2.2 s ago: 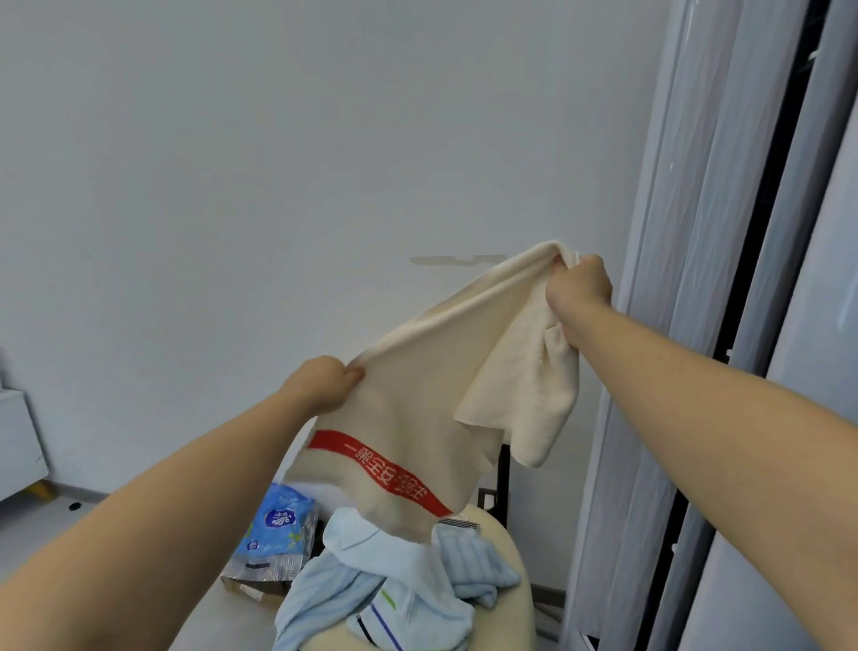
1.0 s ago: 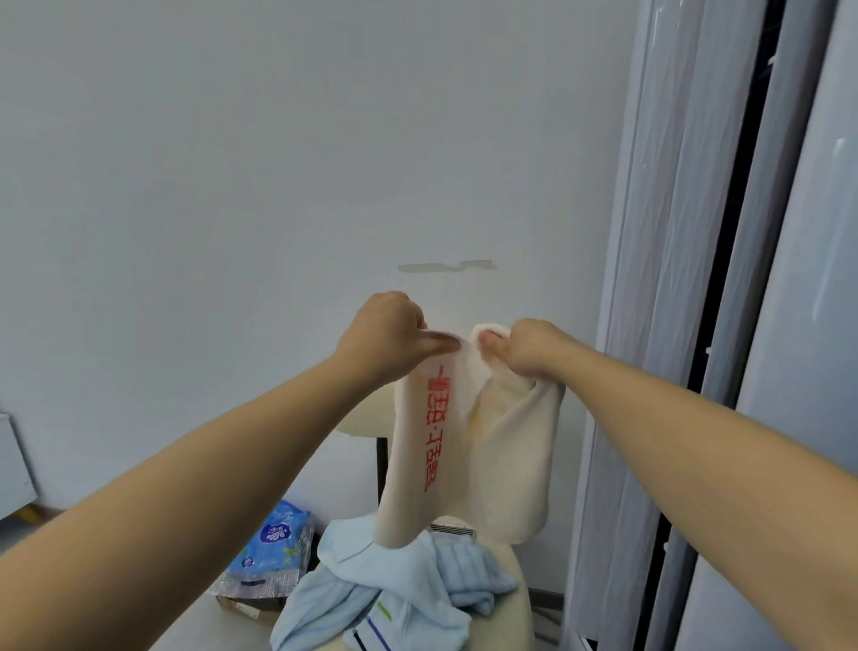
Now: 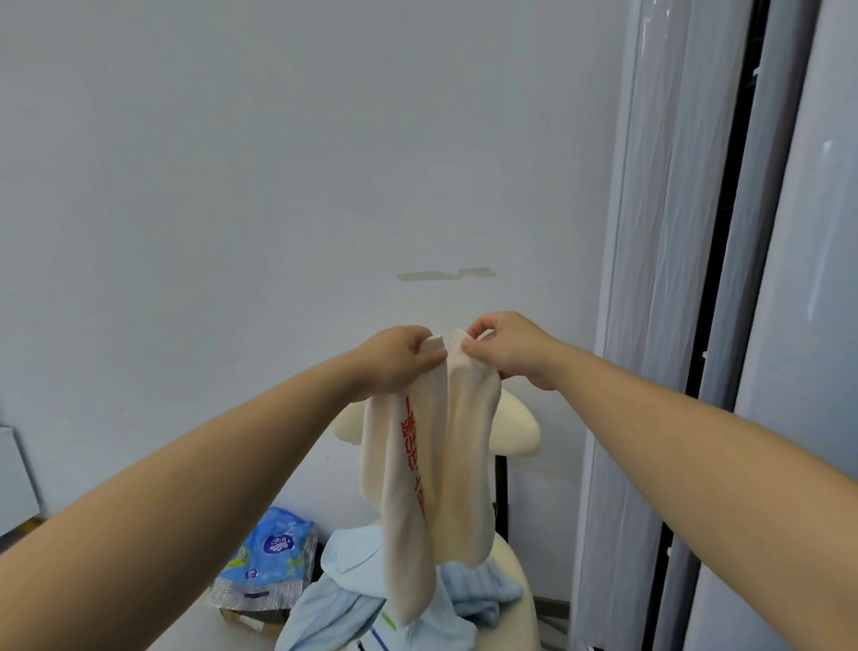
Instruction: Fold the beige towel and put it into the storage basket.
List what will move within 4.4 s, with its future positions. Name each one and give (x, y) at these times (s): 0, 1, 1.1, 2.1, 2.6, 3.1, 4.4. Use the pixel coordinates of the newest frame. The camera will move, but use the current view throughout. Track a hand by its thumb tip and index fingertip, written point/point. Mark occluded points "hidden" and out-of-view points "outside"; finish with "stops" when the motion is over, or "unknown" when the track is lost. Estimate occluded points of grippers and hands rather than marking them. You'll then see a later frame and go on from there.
beige towel with red lettering: (429, 463) (427, 479) (420, 478) (423, 483) (389, 487) (369, 462) (413, 514)
left hand: (444, 346)/(429, 364) (446, 326)/(435, 333) (438, 322)/(425, 324) (400, 310)/(419, 313) (334, 299)/(355, 287) (266, 304)/(287, 294) (372, 332)/(405, 336)
right hand: (460, 339)/(464, 344) (448, 337)/(449, 334) (449, 335)/(457, 331) (410, 383)/(432, 399) (420, 435)/(436, 437) (443, 448)/(461, 455) (391, 393)/(397, 394)

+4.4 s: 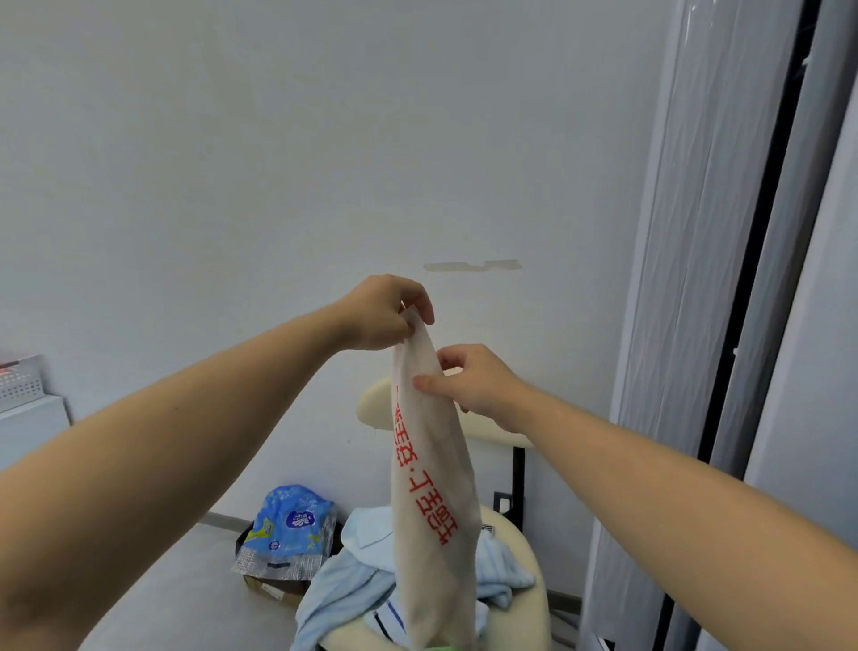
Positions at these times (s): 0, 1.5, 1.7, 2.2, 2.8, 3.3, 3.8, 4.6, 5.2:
beige towel with red lettering: (434, 490) (406, 456) (399, 466) (392, 457) (371, 451) (368, 446) (361, 472) (417, 465) (399, 469)
left hand: (401, 315)/(432, 320) (365, 297)/(394, 304) (357, 293)/(383, 300) (344, 285)/(368, 290) (278, 288)/(302, 285) (256, 302)/(278, 295) (246, 323)/(267, 318) (306, 405)/(320, 413) (322, 407)/(322, 416)
right hand: (417, 374)/(423, 376) (419, 378)/(435, 394) (406, 402)/(405, 405) (415, 425)/(417, 431) (463, 421)/(486, 435) (457, 403)/(465, 420) (434, 386)/(443, 390) (498, 379)/(524, 387) (512, 372)/(530, 383)

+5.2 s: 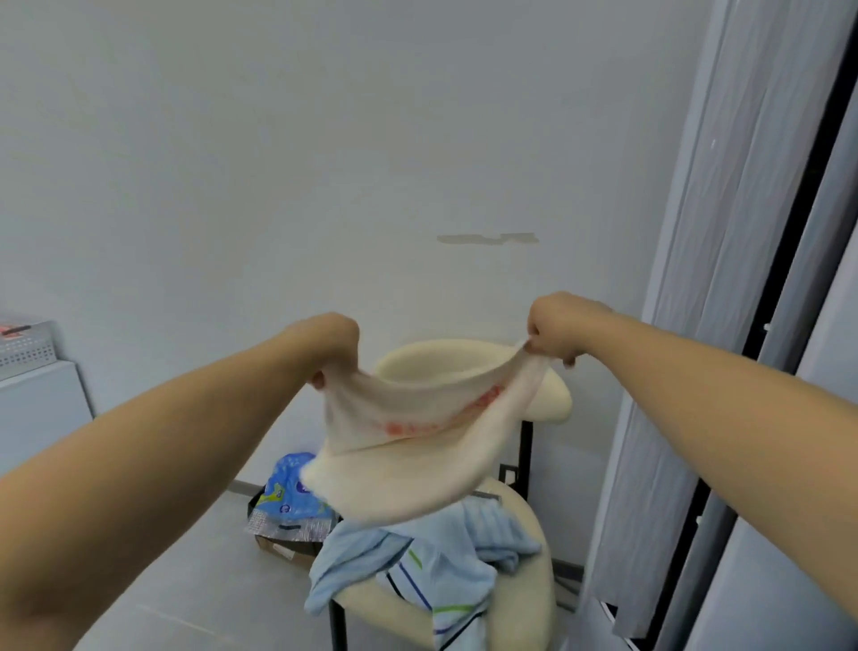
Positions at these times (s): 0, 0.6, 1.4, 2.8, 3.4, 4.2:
beige towel with red lettering: (418, 436) (434, 432) (452, 391) (443, 578) (444, 572) (438, 560)
left hand: (342, 375)/(342, 383) (329, 356)/(339, 356) (358, 322)/(357, 331) (353, 539)/(352, 541) (372, 521)/(374, 525) (368, 507)/(367, 507)
right hand: (533, 345)/(551, 356) (556, 368)/(569, 365) (551, 349)/(557, 353) (537, 550)/(536, 548) (523, 546)/(522, 536) (529, 531)/(529, 521)

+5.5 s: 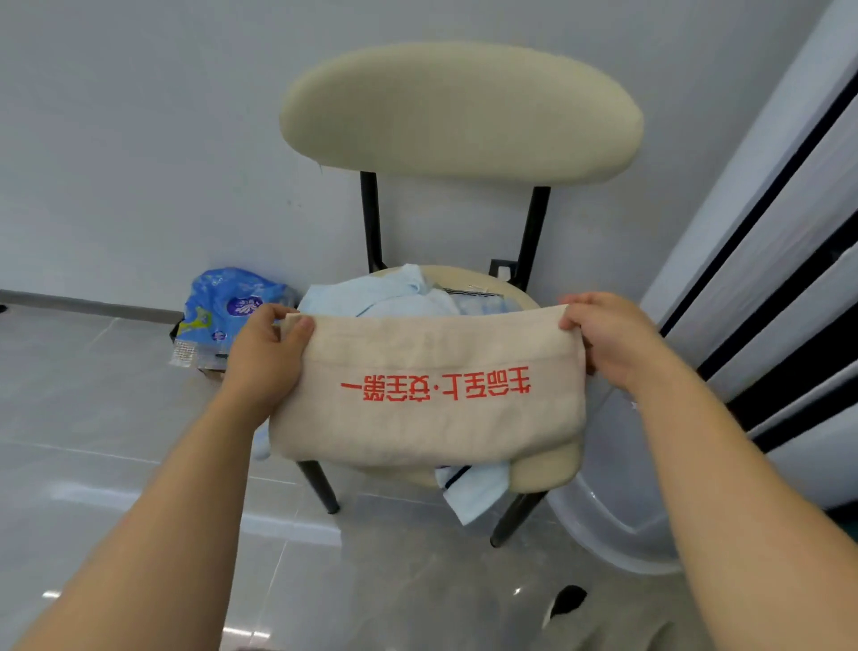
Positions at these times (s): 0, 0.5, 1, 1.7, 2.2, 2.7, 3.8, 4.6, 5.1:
beige towel with red lettering: (432, 387) (433, 399) (444, 356) (465, 351) (472, 359) (474, 374) (475, 372) (468, 275) (442, 357)
left hand: (307, 315)/(299, 317) (310, 376)/(308, 394) (293, 317)/(287, 329) (317, 293)/(340, 262) (372, 298)/(365, 255) (460, 318)/(469, 242) (491, 352)/(465, 263) (411, 264)/(397, 252) (400, 335)/(380, 345)
right hand: (566, 327)/(550, 308) (529, 350)/(526, 377) (587, 296)/(590, 326) (607, 265)/(609, 302) (603, 274)/(591, 238) (504, 290)/(468, 283) (465, 307)/(519, 299) (515, 290)/(542, 265) (488, 392)/(480, 370)

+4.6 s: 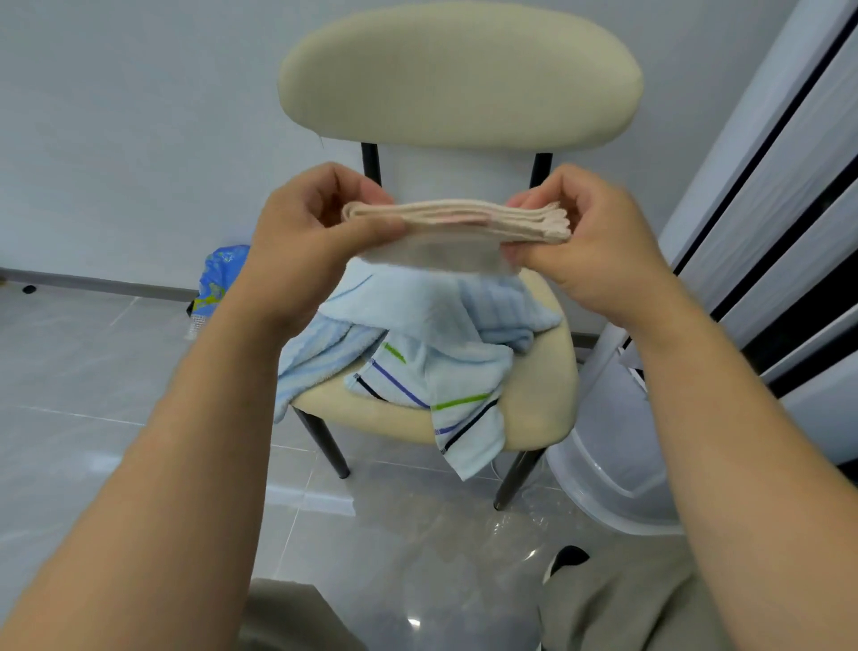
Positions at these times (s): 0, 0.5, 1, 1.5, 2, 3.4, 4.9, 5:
beige towel with red lettering: (453, 234) (437, 320) (439, 320) (443, 316) (443, 324) (433, 304) outside outside
left hand: (397, 222)/(383, 211) (396, 300)/(378, 310) (392, 262)/(382, 286) (396, 262)/(397, 274) (394, 256)/(401, 278) (384, 262)/(375, 295) outside outside
right hand: (501, 248)/(528, 223) (480, 352)/(473, 332) (482, 255)/(482, 280) (489, 252)/(480, 260) (485, 249)/(473, 259) (470, 259)/(470, 275) outside outside

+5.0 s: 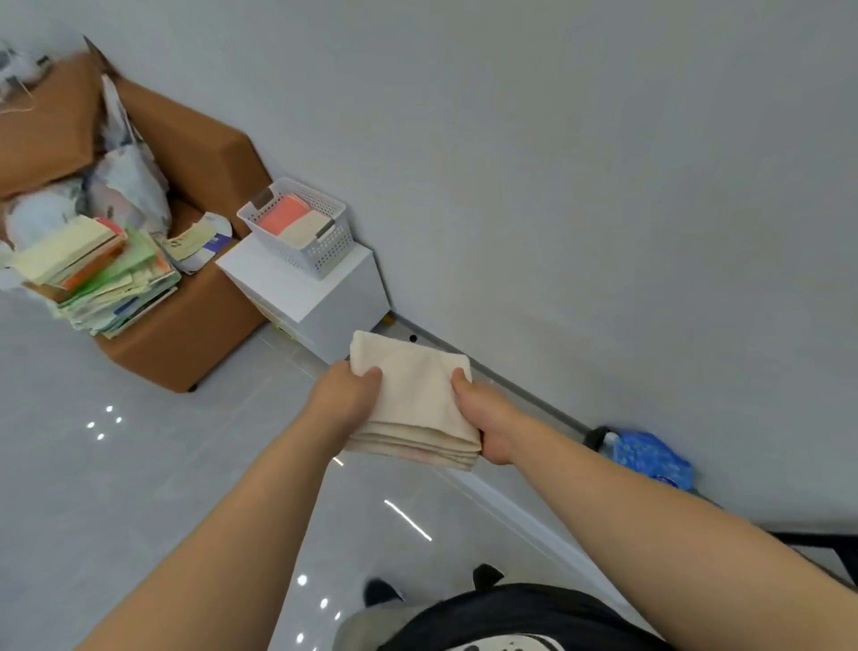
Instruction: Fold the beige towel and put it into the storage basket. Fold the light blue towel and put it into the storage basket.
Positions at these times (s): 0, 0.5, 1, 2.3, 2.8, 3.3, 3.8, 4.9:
beige towel with red lettering: (413, 399) (287, 254) (266, 189) (305, 230) (315, 221) (315, 221) (315, 221) hidden
left hand: (374, 363)/(363, 368) (256, 227)/(252, 235) (244, 181)/(259, 176) (283, 237)/(312, 216) (267, 199)/(284, 198) (279, 208)/(293, 218) (331, 322)/(336, 329) outside
right hand: (454, 366)/(441, 392) (320, 231)/(333, 256) (281, 189)/(290, 187) (312, 237)/(329, 223) (276, 212)/(289, 211) (287, 219)/(301, 223) (324, 383)/(307, 387) outside

